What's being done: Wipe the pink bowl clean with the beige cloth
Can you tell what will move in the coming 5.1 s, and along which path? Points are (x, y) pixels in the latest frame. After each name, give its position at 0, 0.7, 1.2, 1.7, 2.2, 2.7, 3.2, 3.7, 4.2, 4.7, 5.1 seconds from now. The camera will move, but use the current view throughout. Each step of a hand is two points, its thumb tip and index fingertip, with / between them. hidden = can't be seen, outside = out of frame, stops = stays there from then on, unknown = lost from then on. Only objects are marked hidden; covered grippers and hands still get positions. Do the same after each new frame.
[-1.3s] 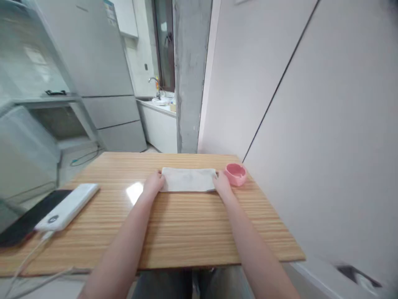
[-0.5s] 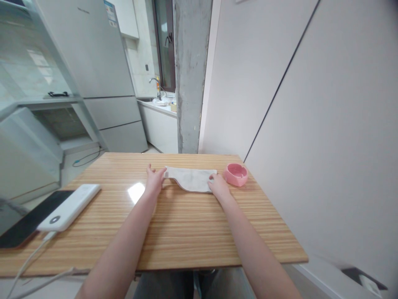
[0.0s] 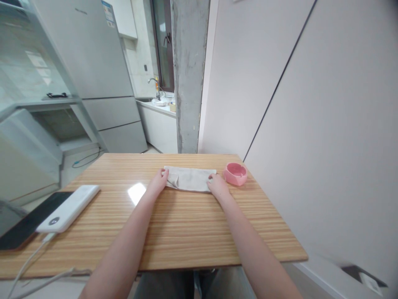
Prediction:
beige cloth: (190, 179) (189, 179) (188, 181) (188, 178) (209, 198) (260, 206) stops
pink bowl: (235, 174) (235, 174) (235, 174) (235, 174) (235, 174) (235, 174) (235, 174) (233, 171) (224, 167) (175, 168) (126, 168)
left hand: (168, 172)/(165, 169) (167, 178)/(159, 168) (177, 173)/(178, 162) (201, 191)/(204, 186) (188, 176)/(189, 183) (196, 188)/(195, 193) (192, 195)/(197, 192) (194, 189)/(196, 173) (196, 186)/(197, 170) (179, 180)/(175, 178) (138, 174)/(132, 174)
right hand: (209, 182)/(209, 179) (209, 182)/(208, 179) (205, 186)/(201, 182) (206, 179)/(202, 177) (207, 203)/(214, 199) (224, 192)/(220, 183) (194, 191)/(185, 184) (226, 170)/(232, 162) (216, 174)/(217, 175) (206, 177)/(207, 168) (216, 177)/(214, 178)

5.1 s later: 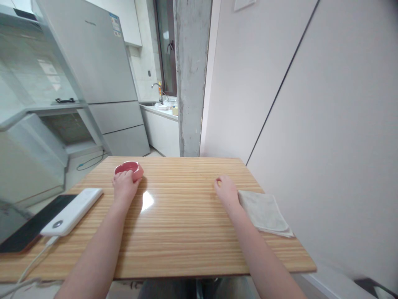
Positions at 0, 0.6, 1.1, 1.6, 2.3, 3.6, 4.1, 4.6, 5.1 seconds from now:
beige cloth: (264, 213) (270, 214) (207, 207) (123, 204) (117, 206) (117, 206) (117, 206) (126, 204) hidden
pink bowl: (129, 172) (129, 175) (129, 176) (129, 176) (129, 176) (157, 169) (198, 187) stops
left hand: (140, 178)/(134, 177) (140, 180)/(133, 178) (198, 202)/(193, 181) (110, 196)/(115, 182) (198, 196)/(201, 191) (164, 175)/(160, 177) (202, 200)/(198, 201) (119, 195)/(123, 189) unknown
right hand: (218, 181)/(216, 182) (237, 190)/(234, 188) (197, 190)/(195, 181) (197, 189)/(195, 184) (201, 194)/(194, 186) (201, 185)/(198, 181) (204, 184)/(202, 177) stops

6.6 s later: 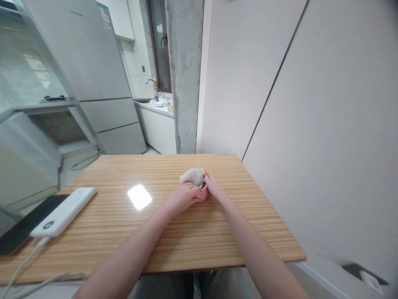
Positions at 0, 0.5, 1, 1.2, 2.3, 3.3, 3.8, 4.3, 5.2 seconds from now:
left hand: (200, 199)/(197, 198) (196, 192)/(196, 185) (203, 197)/(200, 197) (204, 193)/(200, 196) (195, 193)/(195, 195) (204, 192)/(200, 192) (202, 195)/(197, 197) unknown

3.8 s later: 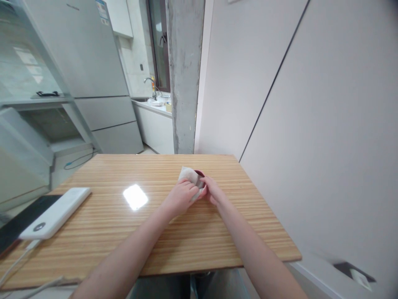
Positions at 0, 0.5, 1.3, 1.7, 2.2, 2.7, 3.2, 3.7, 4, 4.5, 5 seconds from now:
pink bowl: (200, 184) (200, 186) (200, 186) (197, 184) (198, 180) (203, 187) (196, 180) (192, 179) (202, 185) (196, 183) (193, 179)
right hand: (199, 179)/(199, 176) (198, 180)/(195, 174) (198, 178)/(200, 174) (198, 180)/(203, 172) (201, 179)/(206, 171) (201, 175)/(197, 174) (198, 175)/(199, 174) (194, 178)/(199, 171) stops

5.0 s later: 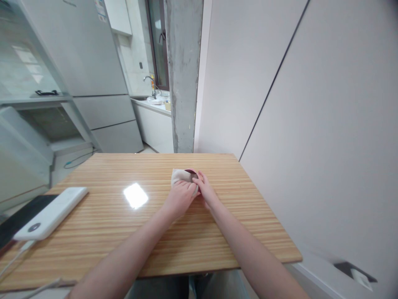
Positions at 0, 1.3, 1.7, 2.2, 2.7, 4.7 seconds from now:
beige cloth: (182, 177) (186, 176) (190, 173) (193, 175) (189, 178) (194, 180)
pink bowl: (192, 179) (197, 183) (201, 182) (202, 187) (196, 186) (201, 183)
left hand: (198, 191)/(195, 192) (199, 192)/(194, 195) (199, 191)/(197, 194) (196, 194)/(194, 198) (184, 176)/(185, 181) (192, 191)/(196, 191)
right hand: (194, 177)/(198, 170) (198, 175)/(199, 169) (199, 176)/(203, 170) (200, 175)/(199, 171) (198, 178)/(198, 173) (202, 174)/(197, 170)

